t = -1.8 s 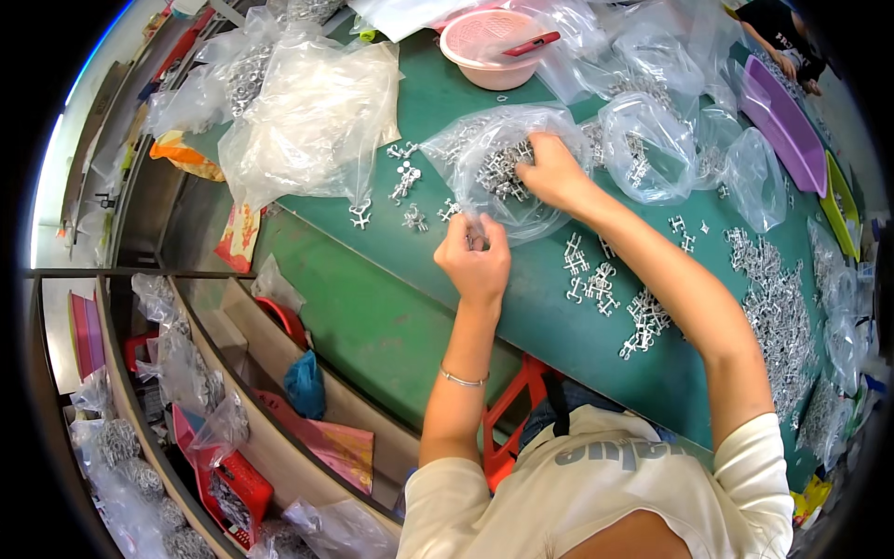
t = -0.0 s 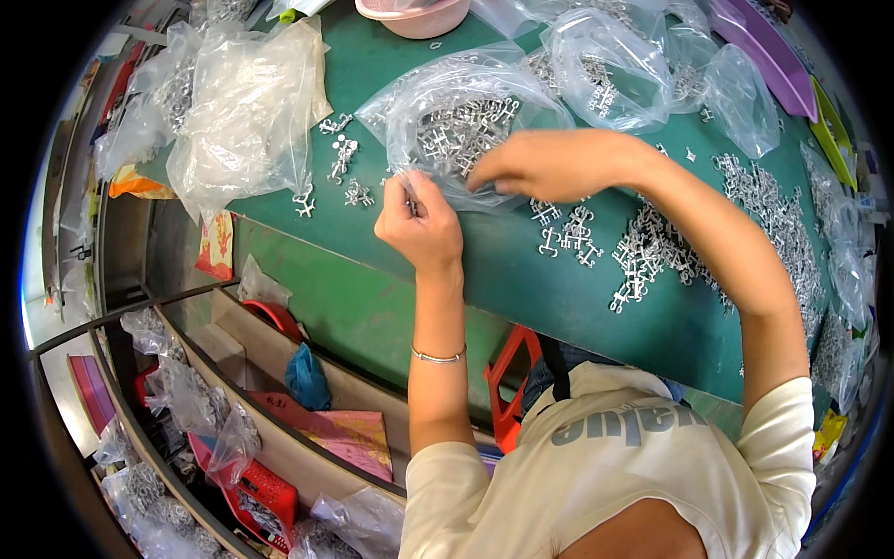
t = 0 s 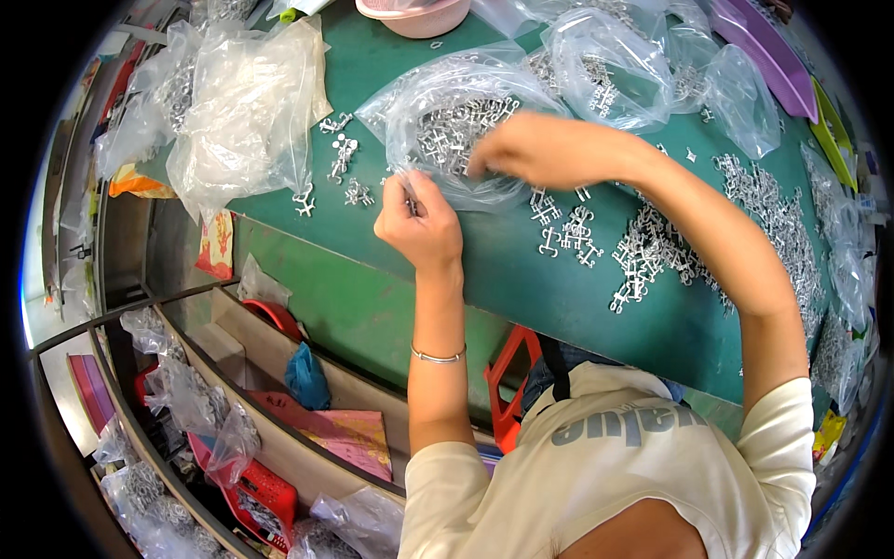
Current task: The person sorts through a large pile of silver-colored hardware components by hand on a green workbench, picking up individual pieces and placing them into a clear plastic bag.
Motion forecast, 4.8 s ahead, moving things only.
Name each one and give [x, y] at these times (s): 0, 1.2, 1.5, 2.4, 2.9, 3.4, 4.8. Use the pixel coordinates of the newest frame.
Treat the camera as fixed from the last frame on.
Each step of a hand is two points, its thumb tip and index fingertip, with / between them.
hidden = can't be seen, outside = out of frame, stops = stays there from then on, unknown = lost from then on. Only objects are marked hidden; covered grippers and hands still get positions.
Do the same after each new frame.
clear plastic bag of metal parts: [464, 130] [475, 126] [469, 128] [495, 135] stops
small pile of silver metal parts: [654, 252] [654, 252] [654, 252] [692, 245] [691, 243] [687, 251] [704, 243]
left hand: [412, 171]/[427, 178] [413, 171]/[430, 179] [412, 172]/[430, 180] [464, 232]/[474, 229] [470, 219]/[476, 199] [475, 224]/[470, 201] [600, 267]/[605, 234]
right hand: [500, 172]/[468, 161] [503, 133]/[468, 118] [510, 130]/[492, 109] [601, 298]/[587, 263] [563, 263]/[547, 227] [605, 184]/[592, 168] [656, 287]/[654, 259]

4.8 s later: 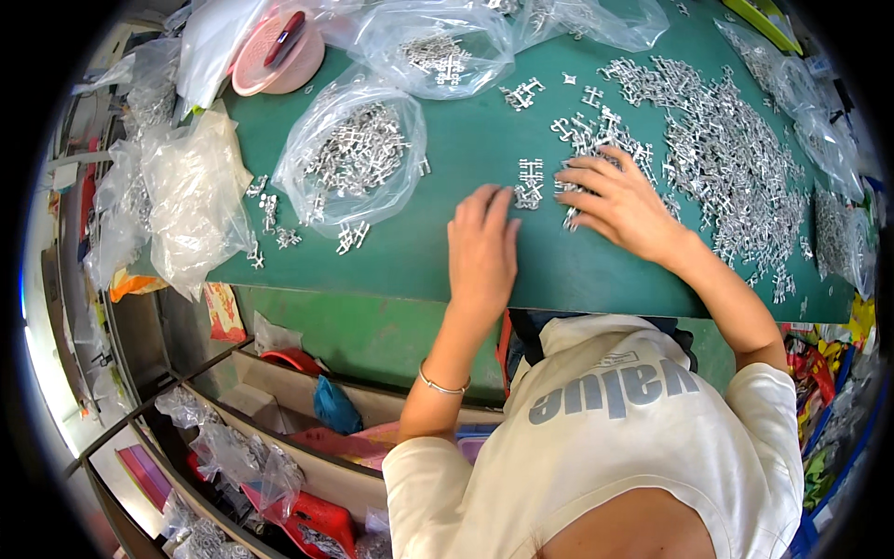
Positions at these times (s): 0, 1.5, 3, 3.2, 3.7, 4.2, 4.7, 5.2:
small pile of silver metal parts: [601, 161] [591, 163] [622, 159] [620, 156] [626, 157] [616, 153] stops
left hand: [512, 225]/[501, 192] [578, 219]/[610, 189] [652, 190]/[677, 167] [678, 189]/[696, 173] [664, 169]/[673, 147] [657, 196]/[679, 170] [651, 192]/[646, 164] [645, 187]/[645, 172]
right hand: [583, 224]/[566, 198] [716, 248]/[723, 215] [734, 225]/[751, 198] [716, 225]/[730, 201] [714, 187]/[721, 180] [738, 198]/[725, 185] [667, 153]/[670, 135] [718, 172]/[701, 168]

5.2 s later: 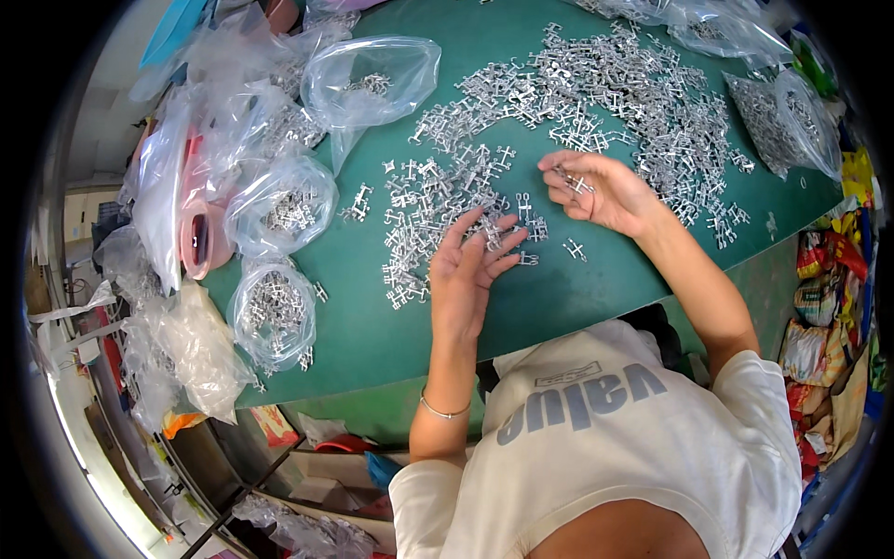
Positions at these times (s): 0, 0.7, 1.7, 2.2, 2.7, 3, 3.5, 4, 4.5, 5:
small pile of silver metal parts: [436, 217] [436, 217] [436, 217] [436, 217] [436, 217] [436, 217] [436, 217] [436, 217] [435, 220] [419, 243]
handful of silver metal parts: [574, 183] [558, 242] [559, 243] [575, 239] [561, 252] [553, 259] [540, 271] hidden hidden hidden
bunch of silver metal clips: [489, 232] hidden [488, 268] [460, 276] hidden hidden hidden hidden hidden hidden
left hand: [479, 233]/[485, 211] [498, 254]/[494, 246] [487, 280]/[482, 252] [474, 282]/[461, 259] [504, 263]/[492, 254] [497, 264]/[490, 258] [502, 283]/[494, 275] [472, 271]/[455, 252] [470, 229]/[458, 191] [438, 248]/[423, 232]
right hand: [559, 163]/[540, 170] [534, 247]/[532, 240] [534, 250]/[544, 248] [575, 208]/[567, 233] [551, 222]/[549, 202] [532, 240]/[530, 227] [516, 242]/[511, 261] [498, 211]/[496, 203] [528, 208]/[515, 192] [524, 178]/[518, 162]

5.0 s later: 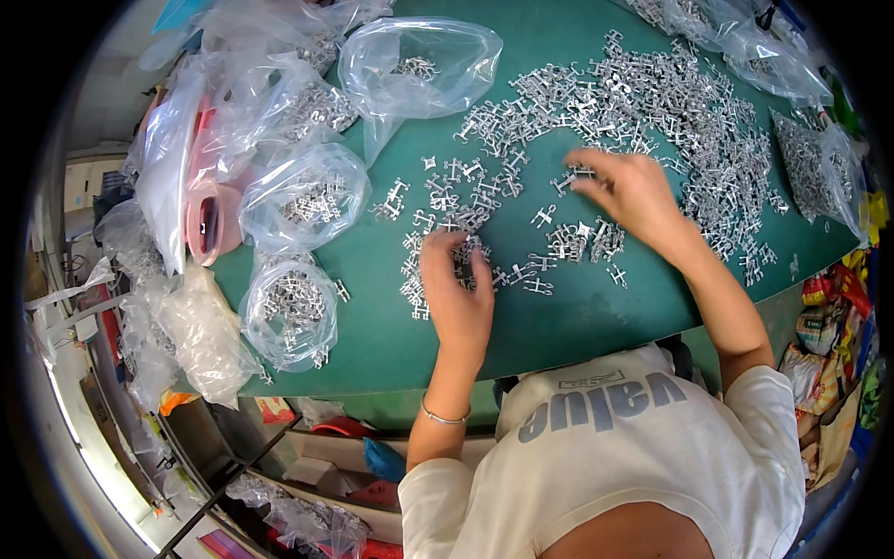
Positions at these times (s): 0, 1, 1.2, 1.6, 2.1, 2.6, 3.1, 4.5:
small pile of silver metal parts: [461, 252] [484, 263] [487, 261] [491, 255] stops
bunch of silver metal clips: hidden hidden hidden [443, 210] [408, 221] [433, 226] hidden [409, 361]
left hand: [477, 256]/[464, 238] [474, 226]/[465, 196] [468, 229]/[460, 195] [455, 210]/[444, 177] [426, 219]/[407, 185] [461, 231]/[446, 187] [499, 127]/[490, 103] [415, 347]/[407, 334]
right hand: [575, 192]/[571, 175] [539, 148]/[527, 145] [523, 157]/[511, 136] [535, 149]/[527, 130] [516, 158]/[515, 142] [546, 177]/[556, 179] [539, 124]/[534, 102] [319, 245]/[322, 267]

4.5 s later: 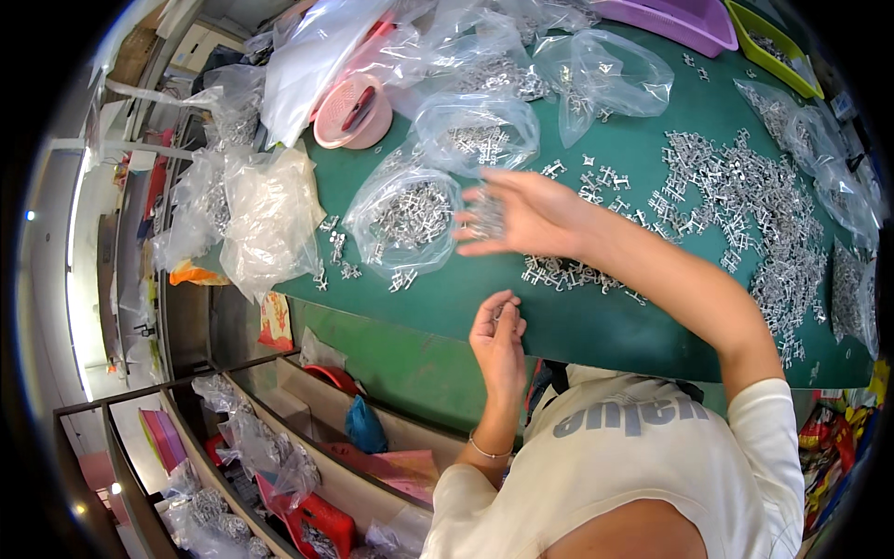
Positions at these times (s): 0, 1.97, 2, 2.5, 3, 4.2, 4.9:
small pile of silver metal parts: [576, 259] [620, 241] [625, 240] [661, 244] [661, 244] [661, 244] [644, 234]
left hand: [511, 305]/[508, 291] [662, 278]/[671, 261] [661, 272]/[669, 255] [655, 211]/[652, 186] [658, 203]/[660, 194] [611, 167]/[609, 153] [630, 214]/[628, 195]
right hand: [487, 172]/[465, 196] [691, 318]/[692, 286] [699, 307]/[701, 277] [715, 230]/[728, 201] [681, 215]/[683, 196] [748, 221]/[741, 216] [673, 242]/[682, 221]

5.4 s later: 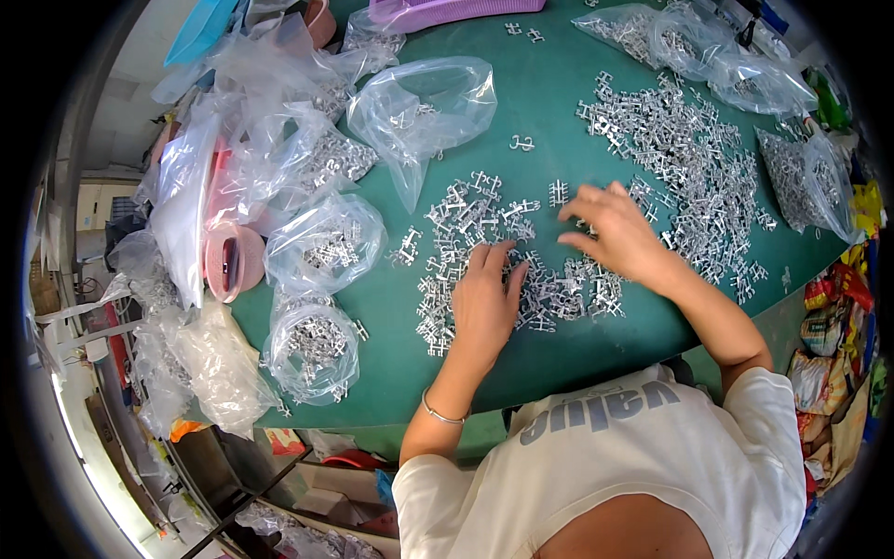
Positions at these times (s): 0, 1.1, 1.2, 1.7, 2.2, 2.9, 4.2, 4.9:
left hand: [522, 267]/[511, 244] [522, 287]/[512, 267] [522, 283]/[512, 264] [515, 273]/[507, 257] [515, 273]/[507, 260] [515, 274]/[508, 261] [506, 271]/[517, 264] [502, 270]/[507, 267]
right hand: [566, 235]/[569, 218] [550, 217]/[548, 206] [537, 225]/[528, 209] [520, 231]/[517, 222] [549, 190]/[551, 182] [538, 222]/[550, 208] [528, 253]/[529, 254] [521, 264]/[514, 264]

